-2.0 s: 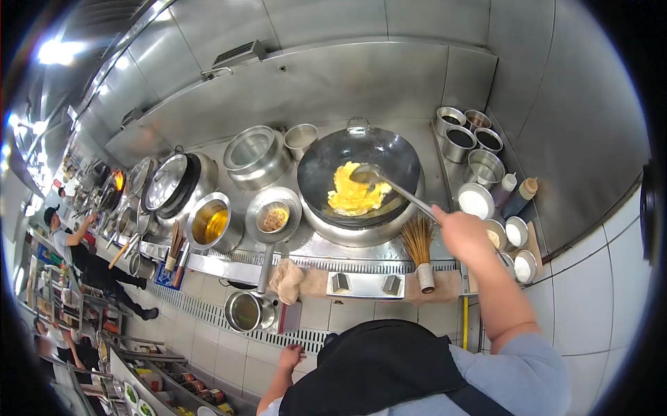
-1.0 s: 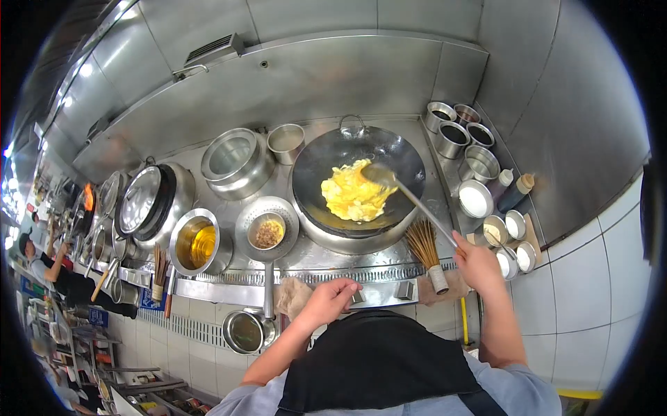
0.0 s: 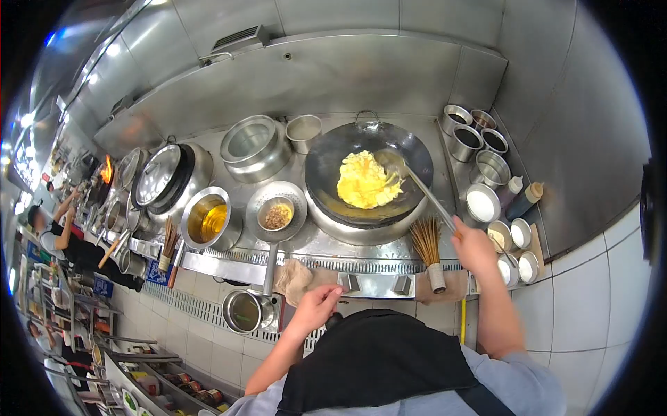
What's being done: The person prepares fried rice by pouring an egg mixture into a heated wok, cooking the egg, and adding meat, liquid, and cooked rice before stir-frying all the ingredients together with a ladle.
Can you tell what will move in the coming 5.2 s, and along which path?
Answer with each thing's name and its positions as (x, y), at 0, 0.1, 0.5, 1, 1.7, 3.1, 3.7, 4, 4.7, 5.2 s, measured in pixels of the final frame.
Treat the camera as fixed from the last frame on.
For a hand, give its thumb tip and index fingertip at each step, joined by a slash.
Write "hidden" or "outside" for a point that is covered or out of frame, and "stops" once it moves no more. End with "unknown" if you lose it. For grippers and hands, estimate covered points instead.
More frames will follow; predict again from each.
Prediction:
long-handled steel ladle: (417, 181) (403, 175) (401, 210) (399, 207) (402, 186) (408, 186) (410, 225) stops
black wok: (369, 173) (369, 173) (369, 173) (369, 173) (369, 173) (366, 196) (368, 174) (369, 186) (368, 174) (369, 190)
left hand: (339, 290)/(344, 291) (348, 289)/(352, 290) (338, 290)/(342, 290) (339, 282)/(343, 279) (356, 259)/(355, 250) (378, 278)/(365, 279) (388, 224)/(375, 224) (397, 248)/(381, 247) (387, 225)/(376, 223) (395, 241)/(381, 238)
right hand: (454, 240)/(457, 219) (430, 229)/(434, 209) (463, 265)/(459, 241) (459, 257)/(454, 231) (450, 231)/(444, 211) (459, 248)/(453, 221) (468, 280)/(462, 255) (471, 269)/(466, 247) (468, 274)/(468, 252) (474, 266)/(470, 245)

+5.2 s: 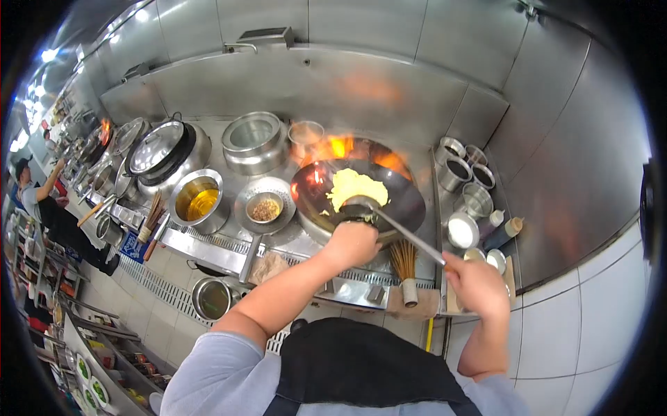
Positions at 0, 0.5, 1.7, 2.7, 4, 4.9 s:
long-handled steel ladle: (396, 226) (393, 198) (397, 228) (403, 222) (277, 142) (259, 161)
black wok: (359, 200) (359, 193) (361, 185) stops
small steel bowl: (265, 208) (265, 208) (287, 150) (349, 129) (251, 213) (250, 181)
left hand: (378, 246)/(365, 242) (371, 253)/(358, 252) (270, 151)/(268, 150) (336, 142)/(335, 136) (240, 226)/(242, 226) (238, 183)/(243, 184)
right hand: (451, 274)/(449, 255) (439, 264)/(441, 242) (403, 314)/(409, 310) (438, 292)/(442, 287) (293, 172)/(295, 174) (278, 184)/(274, 188)

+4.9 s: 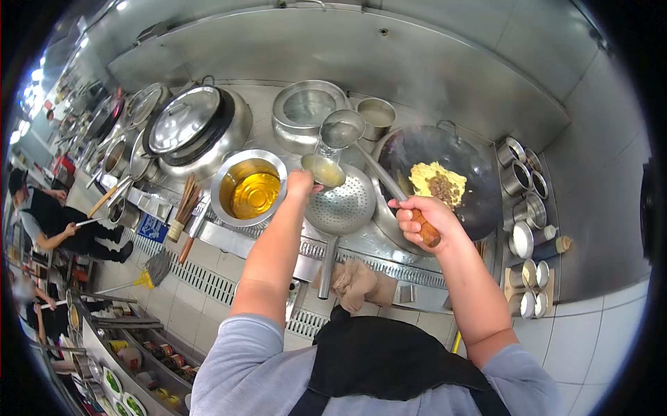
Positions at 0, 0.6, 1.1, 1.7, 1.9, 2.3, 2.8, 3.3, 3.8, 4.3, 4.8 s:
long-handled steel ladle: (375, 166) (410, 183) (405, 183) (428, 216) (431, 219) (425, 246) (417, 249) (489, 223) (469, 208) (484, 244) (474, 211)
small steel bowl: (323, 171) (352, 197) (362, 194) (384, 224) (398, 225) (400, 203) (348, 211) outside outside outside outside
left hand: (308, 172)/(311, 173) (319, 193)/(320, 196) (327, 191)/(328, 193) (347, 211)/(345, 214) (350, 213)/(346, 207) (321, 191)/(317, 183) (288, 200)/(290, 200) (296, 348)/(296, 341) outside outside (291, 367)/(290, 360)
right hand: (405, 202)/(396, 204) (434, 243)/(427, 239) (428, 253)/(425, 251) (450, 290)/(448, 288) (454, 304)/(453, 298) (462, 327)/(464, 307) (451, 314)/(452, 300) (502, 257)/(499, 250) (488, 253)/(487, 243) (510, 283)/(505, 263) (479, 250)/(477, 235)

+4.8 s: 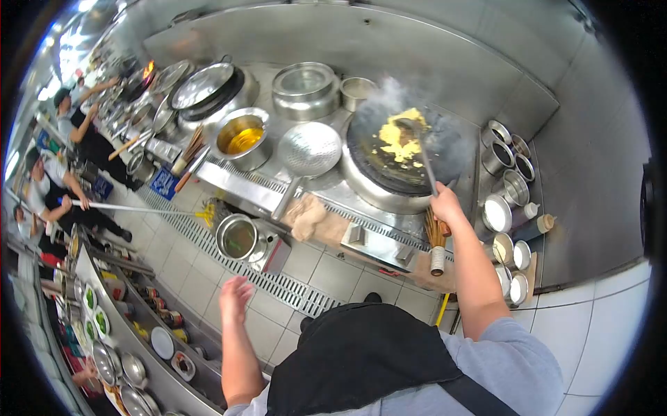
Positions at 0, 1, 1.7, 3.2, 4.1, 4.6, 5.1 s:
long-handled steel ladle: (425, 158) (442, 193) (433, 189) (423, 146) (432, 150) (443, 159) (450, 170)
left hand: (234, 278)/(237, 276) (421, 199)/(408, 199) (409, 192)/(398, 188) (361, 289)/(357, 288) (372, 273)/(375, 273) (259, 362)/(260, 358) outside
right hand: (432, 197)/(432, 185) (489, 241)/(486, 221) (470, 244)/(471, 223) (444, 193)/(447, 178) (448, 181)/(444, 172) (468, 200)/(459, 184) (436, 205)/(430, 189)

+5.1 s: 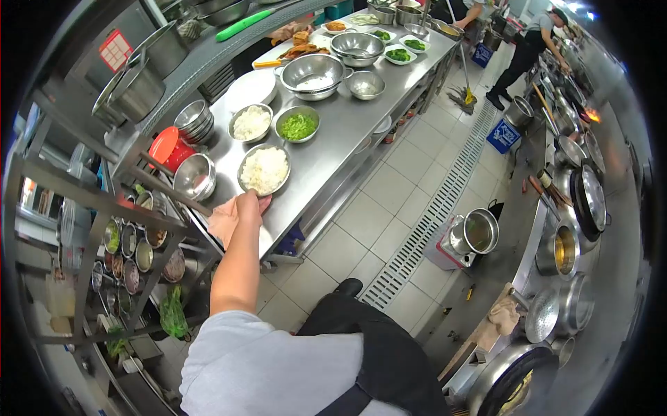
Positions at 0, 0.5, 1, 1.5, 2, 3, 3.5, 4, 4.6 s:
long-handled steel ladle: outside outside outside outside outside hidden hidden hidden (501, 414)
steel rice bowl: (265, 170) (376, 197) (554, 377) (544, 404) (517, 282) (216, 149) (261, 165) stops
steel rice bowl: (251, 123) (251, 123) (251, 123) (251, 123) (251, 123) (251, 123) (251, 123) (250, 123) (362, 120)
left hand: (254, 188)/(259, 188) (356, 211)/(358, 204) (557, 364)/(559, 360) (543, 397)/(546, 398) (503, 276)/(503, 275) (215, 173)/(215, 169) (234, 148)/(230, 158) (233, 135)/(237, 136) (326, 121)/(328, 121)
right hand: outside/(493, 415) outside outside outside outside unknown

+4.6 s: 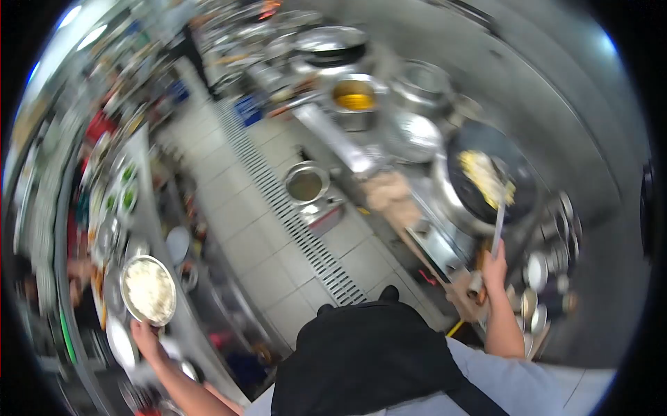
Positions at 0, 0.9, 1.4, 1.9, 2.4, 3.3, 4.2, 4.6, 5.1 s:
long-handled steel ladle: (501, 208) (522, 234) (517, 210) hidden hidden (538, 180) (514, 177) (497, 178) (522, 176)
steel rice bowl: (148, 290) (307, 194) (420, 136) (176, 381) (152, 373) hidden hidden hidden hidden
left hand: (145, 316)/(145, 314) (511, 149)/(511, 145) (391, 150)/(388, 149) (195, 391)/(191, 387) (206, 351)/(210, 350) (400, 278)/(405, 272) (398, 268)/(394, 266) (402, 197)/(401, 183) (399, 163)/(398, 169)
right hand: (488, 252)/(502, 237) (520, 300)/(529, 280) (535, 259)/(533, 235) (505, 241)/(506, 218) (503, 244)/(501, 224) (538, 236)/(546, 216) (513, 211)/(518, 197) (502, 227)/(507, 211) (518, 223)/(526, 212)

